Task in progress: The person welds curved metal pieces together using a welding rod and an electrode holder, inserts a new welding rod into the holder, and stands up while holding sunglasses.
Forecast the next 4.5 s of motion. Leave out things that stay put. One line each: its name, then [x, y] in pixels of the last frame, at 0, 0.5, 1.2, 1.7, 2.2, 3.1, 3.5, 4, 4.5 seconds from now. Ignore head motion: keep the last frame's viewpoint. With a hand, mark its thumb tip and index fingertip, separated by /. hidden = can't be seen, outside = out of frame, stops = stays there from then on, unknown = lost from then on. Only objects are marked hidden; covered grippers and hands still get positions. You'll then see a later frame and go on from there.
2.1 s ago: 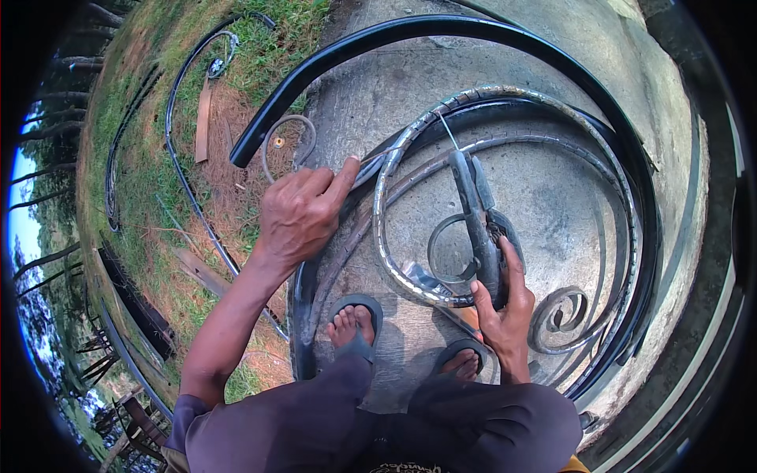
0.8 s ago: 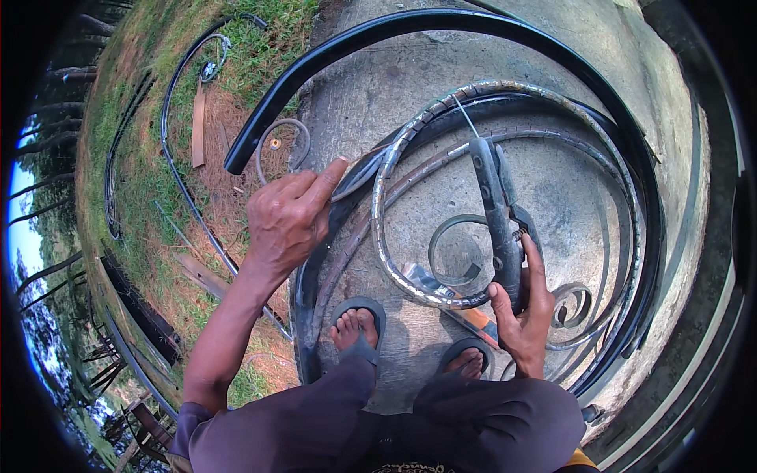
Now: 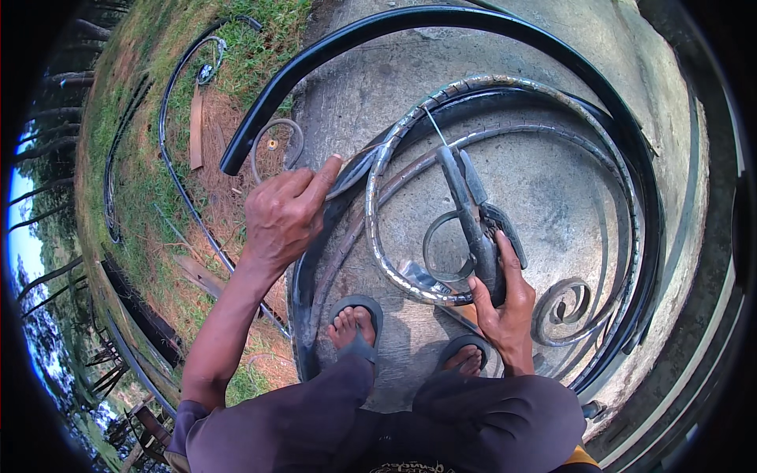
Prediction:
black electrode holder with welding rod: [475, 223] [474, 223] [472, 222] [480, 213] [482, 211] [479, 211] [483, 210] [478, 209] [489, 210]
thin copper-colored filler rod: [352, 156] [353, 154] [349, 156] [348, 151] [361, 141] stops
left hand: [312, 192]/[336, 157] [311, 191]/[337, 154] [307, 192]/[334, 155] [313, 185]/[330, 152] [323, 171]/[345, 146] [328, 168]/[352, 140] stops
right hand: [475, 282]/[499, 233] [476, 281]/[500, 232] [473, 278]/[498, 229] [473, 280]/[496, 230] [482, 270]/[508, 222] [480, 268]/[504, 220] [482, 267]/[508, 220] [479, 268]/[503, 219] [483, 269]/[512, 222]

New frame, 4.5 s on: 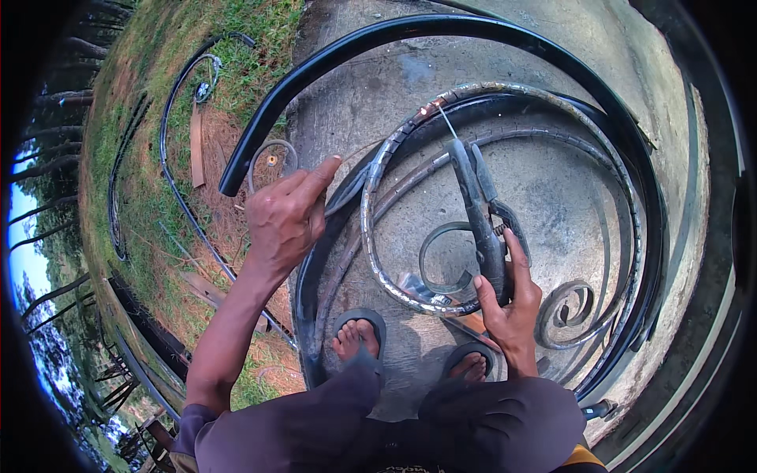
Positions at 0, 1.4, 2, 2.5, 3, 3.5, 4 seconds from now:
thin copper-colored filler rod: [351, 155] [365, 144] stops
left hand: [316, 189]/[337, 159] [333, 181]/[351, 150] [332, 177]/[356, 148] [331, 181]/[350, 150] stops
right hand: [480, 279]/[507, 230] [480, 271]/[507, 222] [480, 269]/[503, 218] [481, 270]/[507, 220] [477, 269]/[500, 218] stops

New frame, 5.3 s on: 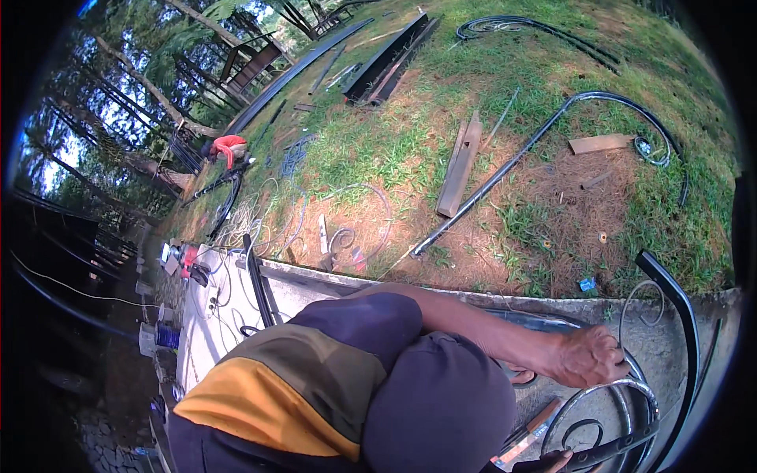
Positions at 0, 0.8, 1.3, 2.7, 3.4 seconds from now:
black electrode holder with welding rod: [594, 455] outside [596, 459] [608, 450] [607, 448]
thin copper-colored filler rod: [625, 355] [647, 399] [653, 391] stops
left hand: [596, 381]/[614, 363] [638, 385]/[645, 389] [645, 380]/[650, 384] [646, 384]/[652, 387] [647, 383]/[655, 387]
right hand: [574, 446]/[600, 460] outside [562, 470]/outside [577, 460]/[604, 469] [575, 459]/[601, 467]

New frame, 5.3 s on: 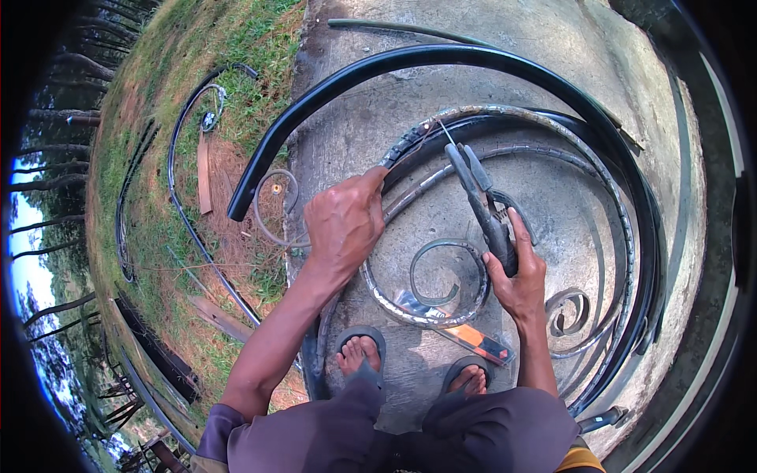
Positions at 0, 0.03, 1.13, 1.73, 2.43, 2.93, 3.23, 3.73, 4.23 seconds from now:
black electrode holder with welding rod: [486, 208] [486, 208] [506, 221] [473, 280] [530, 343] [512, 378] [509, 378] stops
thin copper-colored filler rod: [396, 162] [397, 162] [362, 197] [317, 282] [357, 331] [382, 350] [385, 349] [399, 346] [403, 342]
left hand: [374, 190]/[382, 172] [375, 190]/[383, 172] [342, 225]/[350, 204] [302, 307]/[305, 289] [338, 351]/[346, 335] [351, 369]/[366, 351] [356, 369]/[372, 353] [368, 365]/[387, 349] [376, 361]/[390, 345]
right hand: [490, 257]/[512, 207] [489, 257]/[512, 207] [504, 275]/[536, 228] [483, 330]/[507, 283] [523, 387]/[556, 350] [516, 414]/[541, 384] [511, 417]/[533, 385] stops

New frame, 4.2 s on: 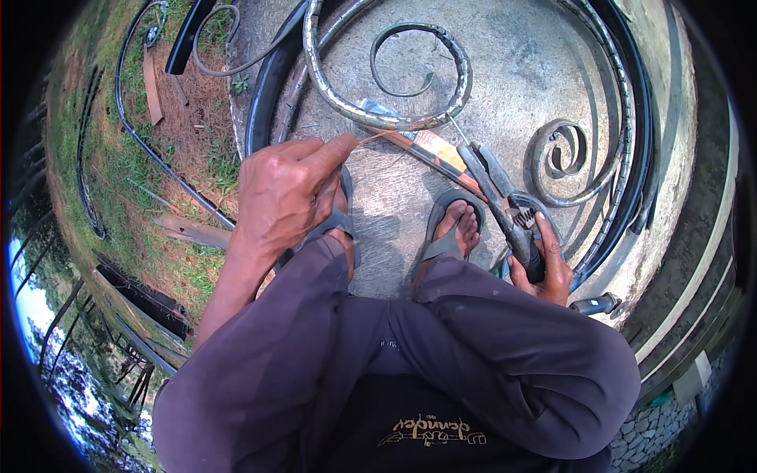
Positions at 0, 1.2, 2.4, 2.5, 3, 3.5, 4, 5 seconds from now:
thin copper-colored filler rod: [368, 138] [367, 134] [376, 126] stops
left hand: [335, 171]/[351, 144] [327, 166]/[347, 136] [339, 156]/[365, 120] stops

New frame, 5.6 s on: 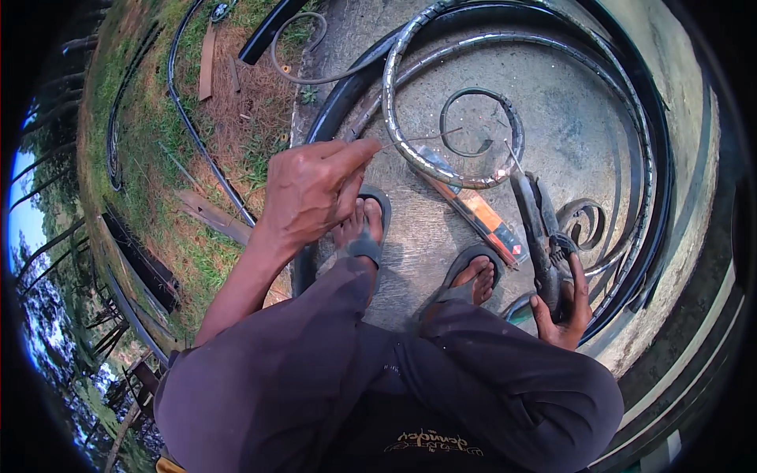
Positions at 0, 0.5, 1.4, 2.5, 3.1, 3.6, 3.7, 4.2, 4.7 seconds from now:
black electrode holder with welding rod: [542, 245] [491, 145] [335, 26] [340, 34] stops
thin copper-colored filler rod: [394, 143] [306, 114] [229, 101] [234, 110] [238, 111] [251, 112] stops
left hand: [358, 169]/[378, 146] [289, 139]/[295, 118] [223, 129]/[221, 115] [228, 139]/[226, 124] [231, 139]/[230, 125] [244, 137]/[243, 125] stops
right hand: [535, 297]/[576, 253] [496, 204]/[518, 144] [399, 46]/[346, 12] [390, 49]/[351, 17] [387, 48]/[350, 16] [387, 48]/[352, 15] [387, 49]/[352, 15] [388, 50]/[352, 18] [375, 54]/[356, 19]

